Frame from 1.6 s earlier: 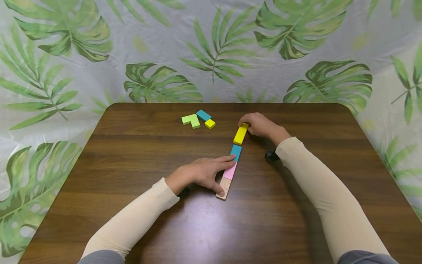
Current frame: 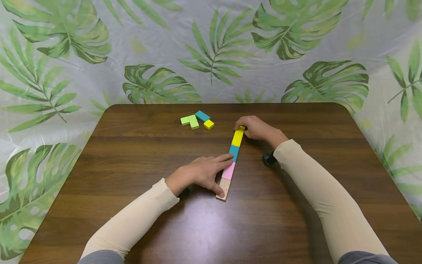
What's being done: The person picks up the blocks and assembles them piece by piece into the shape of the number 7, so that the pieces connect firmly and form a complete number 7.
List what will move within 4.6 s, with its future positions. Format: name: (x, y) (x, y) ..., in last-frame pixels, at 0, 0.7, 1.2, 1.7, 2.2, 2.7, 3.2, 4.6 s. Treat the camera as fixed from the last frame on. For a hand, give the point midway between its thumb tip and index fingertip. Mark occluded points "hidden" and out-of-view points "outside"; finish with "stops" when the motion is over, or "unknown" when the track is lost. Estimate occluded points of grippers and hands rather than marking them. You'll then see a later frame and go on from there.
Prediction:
right hand: (243, 130) (243, 130) (241, 131) (245, 119) (244, 118) (231, 118) (216, 121) (219, 125)

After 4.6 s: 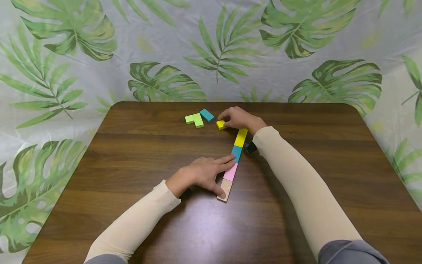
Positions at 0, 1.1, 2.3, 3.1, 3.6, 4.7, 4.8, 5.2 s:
small yellow block: (221, 125) (234, 118) (253, 117) (248, 120) (245, 122) stops
right hand: (224, 124) (236, 118) (258, 116) (252, 119) (250, 120) stops

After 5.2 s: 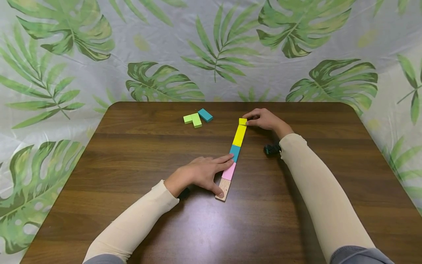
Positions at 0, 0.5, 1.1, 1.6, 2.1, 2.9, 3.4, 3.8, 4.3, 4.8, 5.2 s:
long teal block: (205, 115) (205, 115) (205, 115) (205, 115) (205, 116) (212, 123) (216, 123) (219, 122) (225, 120) (228, 119) (228, 120)
right hand: (248, 121) (247, 119) (236, 113) (217, 116) (216, 121) (219, 124) (223, 124) (226, 122) (232, 119) (237, 118) (237, 118)

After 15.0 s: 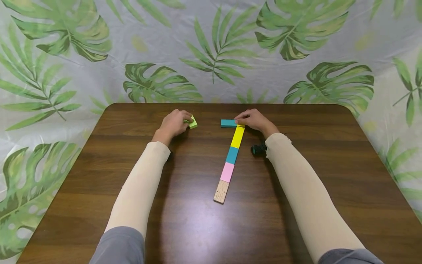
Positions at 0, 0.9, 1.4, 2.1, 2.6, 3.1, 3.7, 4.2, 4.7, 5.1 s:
long lime green block: (192, 122) (187, 124) (191, 128) (189, 126) (189, 127) (190, 126) (194, 126) (201, 125) (208, 123) (211, 123)
left hand: (193, 123) (188, 125) (195, 127) (189, 124) (188, 126) (189, 126) (194, 125) (200, 124) (207, 123) (210, 122)

